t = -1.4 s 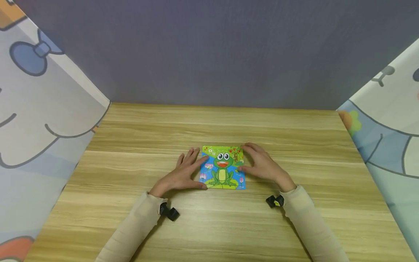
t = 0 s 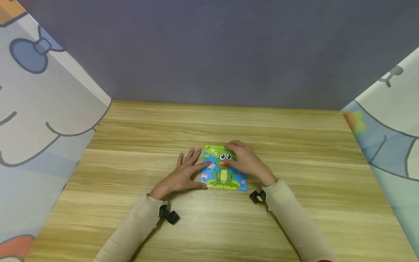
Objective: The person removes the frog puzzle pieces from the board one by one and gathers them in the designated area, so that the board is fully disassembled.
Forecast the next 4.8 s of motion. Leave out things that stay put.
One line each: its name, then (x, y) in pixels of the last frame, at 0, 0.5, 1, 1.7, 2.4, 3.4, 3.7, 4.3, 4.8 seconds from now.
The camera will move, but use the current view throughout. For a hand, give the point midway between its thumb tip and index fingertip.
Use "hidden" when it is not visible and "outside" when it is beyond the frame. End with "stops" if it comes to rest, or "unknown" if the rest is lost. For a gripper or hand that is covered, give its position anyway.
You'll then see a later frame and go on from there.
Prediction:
green and blue puzzle piece with white flowers: (213, 153) (213, 153) (214, 154) (213, 153) (221, 148) (259, 142) (263, 143) stops
right hand: (223, 156) (216, 157) (214, 158) (215, 154) (225, 145) (266, 136) (271, 138) stops

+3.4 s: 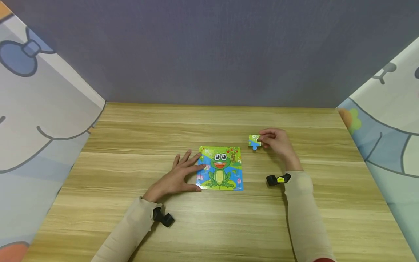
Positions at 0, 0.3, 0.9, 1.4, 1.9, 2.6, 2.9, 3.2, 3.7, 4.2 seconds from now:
right hand: (261, 136) (267, 137) (267, 139) (267, 138) (267, 137) (255, 135) (234, 143) (217, 151) (211, 158) (211, 159)

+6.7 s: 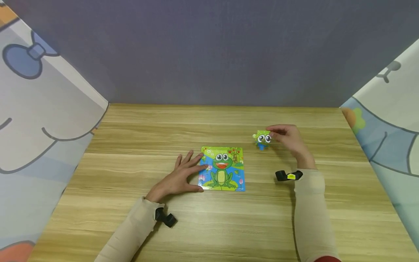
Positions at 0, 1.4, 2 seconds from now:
puzzle piece with frog eyes: (264, 137) (281, 143) (282, 144)
right hand: (271, 131) (287, 137) (288, 132)

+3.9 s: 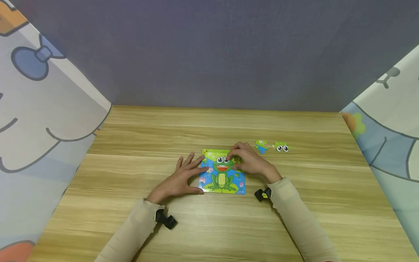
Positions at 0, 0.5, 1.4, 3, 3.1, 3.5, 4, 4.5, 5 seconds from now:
puzzle piece with fruit tree: (235, 159) (235, 156) (237, 157) (301, 149) stops
right hand: (229, 168) (231, 157) (243, 153) (310, 145) (309, 145) (310, 145) (310, 144) (299, 140) (257, 146)

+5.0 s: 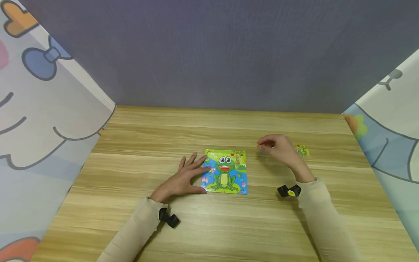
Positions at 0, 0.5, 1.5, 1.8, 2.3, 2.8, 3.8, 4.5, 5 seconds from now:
blue puzzle piece with pink lotus: (213, 170) (213, 170) (213, 170) (212, 170) (211, 169) (212, 168) (243, 156) (265, 156) (268, 160)
right hand: (260, 147) (221, 162) (214, 172) (214, 172) (215, 171) (215, 169) (251, 155) (275, 156) (277, 160)

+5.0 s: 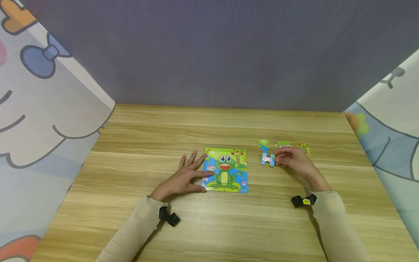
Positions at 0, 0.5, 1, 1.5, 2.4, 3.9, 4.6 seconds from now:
right hand: (278, 158) (272, 160) (273, 160) (273, 160) (235, 160) (223, 169) (223, 165)

